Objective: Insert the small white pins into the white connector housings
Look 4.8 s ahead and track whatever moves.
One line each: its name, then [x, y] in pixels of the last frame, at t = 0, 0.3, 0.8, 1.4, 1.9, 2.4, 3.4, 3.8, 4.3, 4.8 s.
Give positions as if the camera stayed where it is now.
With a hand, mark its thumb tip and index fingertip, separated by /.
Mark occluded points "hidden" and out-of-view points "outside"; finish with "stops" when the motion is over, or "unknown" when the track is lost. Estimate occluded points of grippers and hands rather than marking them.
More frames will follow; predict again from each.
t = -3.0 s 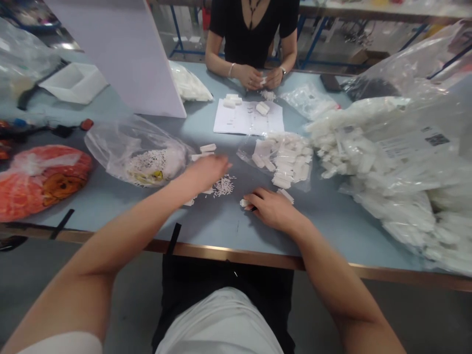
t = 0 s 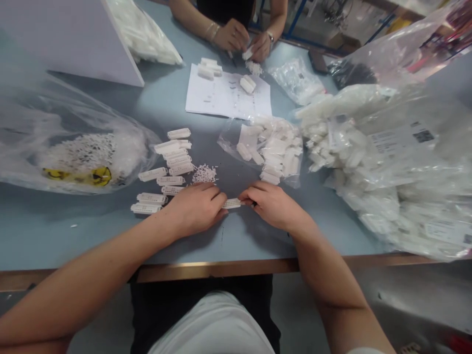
white connector housing: [232, 204] [232, 204] [235, 206] [231, 203] [226, 204] [217, 207] [222, 204] [224, 202] stops
small black hand tool: [249, 203] [249, 204] [250, 205] [251, 200] [251, 195] [250, 194] [249, 191] [248, 195] stops
left hand: [225, 211]/[219, 203] [227, 212]/[221, 202] [231, 213]/[222, 206] [226, 209]/[218, 203] [216, 210]/[209, 206] [208, 212]/[203, 206] [215, 212]/[207, 206] [218, 211]/[210, 203] stops
right hand: [251, 200]/[242, 203] [250, 200]/[244, 204] [252, 202]/[246, 206] [254, 200]/[238, 201] [243, 192]/[233, 190] [226, 187]/[219, 185] [244, 192]/[233, 189] [238, 197]/[231, 198] [236, 201]/[233, 204] [236, 204]/[233, 206]

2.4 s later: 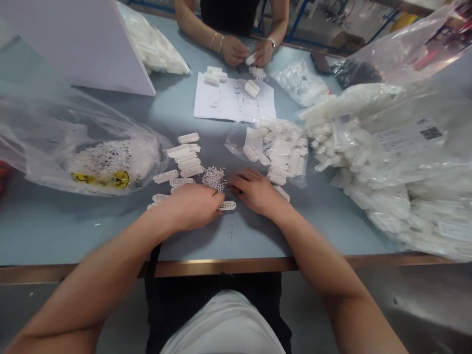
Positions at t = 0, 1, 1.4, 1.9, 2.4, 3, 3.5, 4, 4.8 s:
white connector housing: [226, 206] [231, 203] [233, 201] stops
small black hand tool: [258, 193] [256, 190] [256, 194] [255, 196] [254, 196] [255, 191] [256, 180] [245, 178] [248, 201]
left hand: [218, 211]/[212, 205] [224, 211]/[216, 205] [227, 210]/[219, 203] [229, 212]/[219, 205] [229, 212]/[220, 205] [227, 209]/[220, 204] [228, 210]/[219, 205] [227, 210]/[220, 205] [229, 208]/[224, 200]
right hand: [234, 187]/[227, 185] [252, 191]/[241, 188] [246, 197]/[240, 197] [244, 200]/[241, 203] [244, 203]/[241, 204] [244, 199]/[243, 199] [243, 181]/[241, 182] [245, 178]/[239, 176] [252, 198]/[242, 200]

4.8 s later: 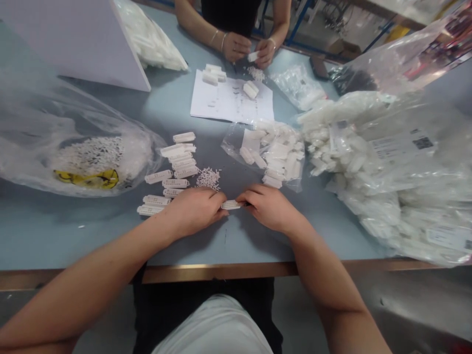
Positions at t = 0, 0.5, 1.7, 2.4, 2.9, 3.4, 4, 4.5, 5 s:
white connector housing: [232, 205] [232, 206] [221, 213] [222, 213] [229, 207] [230, 209] stops
small black hand tool: [244, 205] [244, 208] hidden hidden [253, 191] [253, 201] [251, 203] [248, 202] [247, 200]
left hand: [224, 212]/[219, 203] [227, 214]/[220, 206] [212, 218]/[204, 213] [212, 218]/[206, 213] [221, 215]/[215, 207] [223, 215]/[215, 209] [224, 218]/[216, 210] [226, 216]/[217, 214] [225, 216]/[217, 210]
right hand: [248, 202]/[238, 204] [246, 204]/[241, 206] [234, 194]/[224, 190] [235, 191]/[234, 189] [248, 191]/[240, 189] [243, 205]/[236, 206] [242, 209]/[235, 211] [241, 212]/[239, 212] [235, 207]/[238, 208]

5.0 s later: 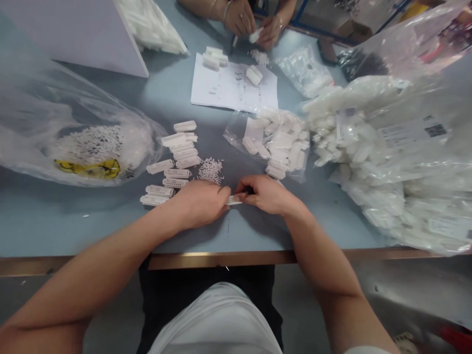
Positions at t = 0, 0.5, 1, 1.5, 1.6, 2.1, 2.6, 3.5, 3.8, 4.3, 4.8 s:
white connector housing: [235, 200] [224, 204] [230, 198] [231, 199] [231, 198] [231, 200] [233, 200] [232, 200] [231, 201] [228, 208] [230, 204]
small black hand tool: [249, 190] [229, 181] [249, 181] [250, 192] [249, 192] [245, 198] [255, 194] [256, 194] [256, 194] hidden hidden
left hand: [226, 206]/[218, 200] [216, 210]/[209, 203] [222, 206]/[215, 199] [225, 206]/[215, 198] [226, 206]/[215, 198] [225, 207]/[215, 198] [225, 206]/[216, 198] [225, 207]/[215, 199] [222, 208]/[214, 200] stops
right hand: [237, 197]/[240, 199] [231, 181]/[224, 181] [245, 181]/[240, 181] [247, 192]/[239, 195] [246, 193]/[237, 196] [246, 196]/[237, 199] [247, 195]/[235, 194] [243, 204]/[234, 201] [248, 188]/[234, 180] [228, 184]/[224, 185] [241, 181]/[231, 180]

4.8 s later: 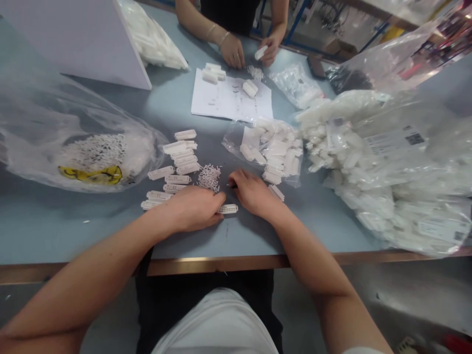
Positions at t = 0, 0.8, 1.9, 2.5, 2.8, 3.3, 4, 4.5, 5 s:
small black hand tool: hidden [247, 199] [245, 203] [246, 205] [246, 208] [245, 208] [228, 188] [248, 196] [243, 204]
left hand: [220, 214]/[213, 208] [222, 211]/[216, 202] [228, 212]/[219, 207] [227, 213]/[221, 205] [228, 213]/[221, 205] [232, 215]/[222, 211] [224, 215]/[218, 206] stops
right hand: [239, 186]/[230, 185] [242, 200]/[232, 201] [241, 205]/[235, 208] [244, 207]/[237, 208] [243, 208]/[237, 208] [244, 208]/[241, 210] [233, 189]/[224, 190] [245, 199]/[235, 198] [242, 202]/[232, 206]

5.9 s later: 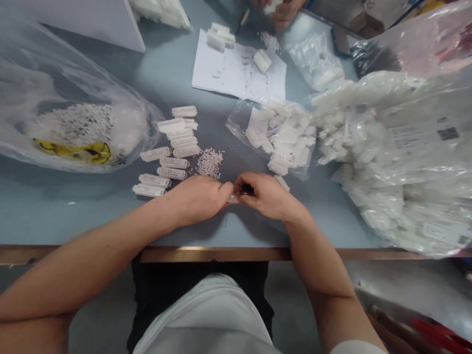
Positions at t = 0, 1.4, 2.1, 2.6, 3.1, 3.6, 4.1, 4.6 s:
small black hand tool: [247, 191] hidden hidden [253, 187] [247, 194] [246, 194] [254, 199] [253, 193]
left hand: [229, 200]/[218, 198] [224, 209]/[213, 202] [222, 202]/[214, 196] [223, 202]/[217, 191] [226, 201]/[216, 192] [227, 203]/[216, 193] [226, 203]/[217, 192] [223, 204]/[215, 194]
right hand: [240, 196]/[237, 193] [231, 175]/[226, 175] [242, 170]/[235, 170] [250, 187]/[244, 190] [248, 193]/[243, 194] [248, 192]/[242, 195] [249, 195]/[242, 193] [249, 186]/[238, 184]

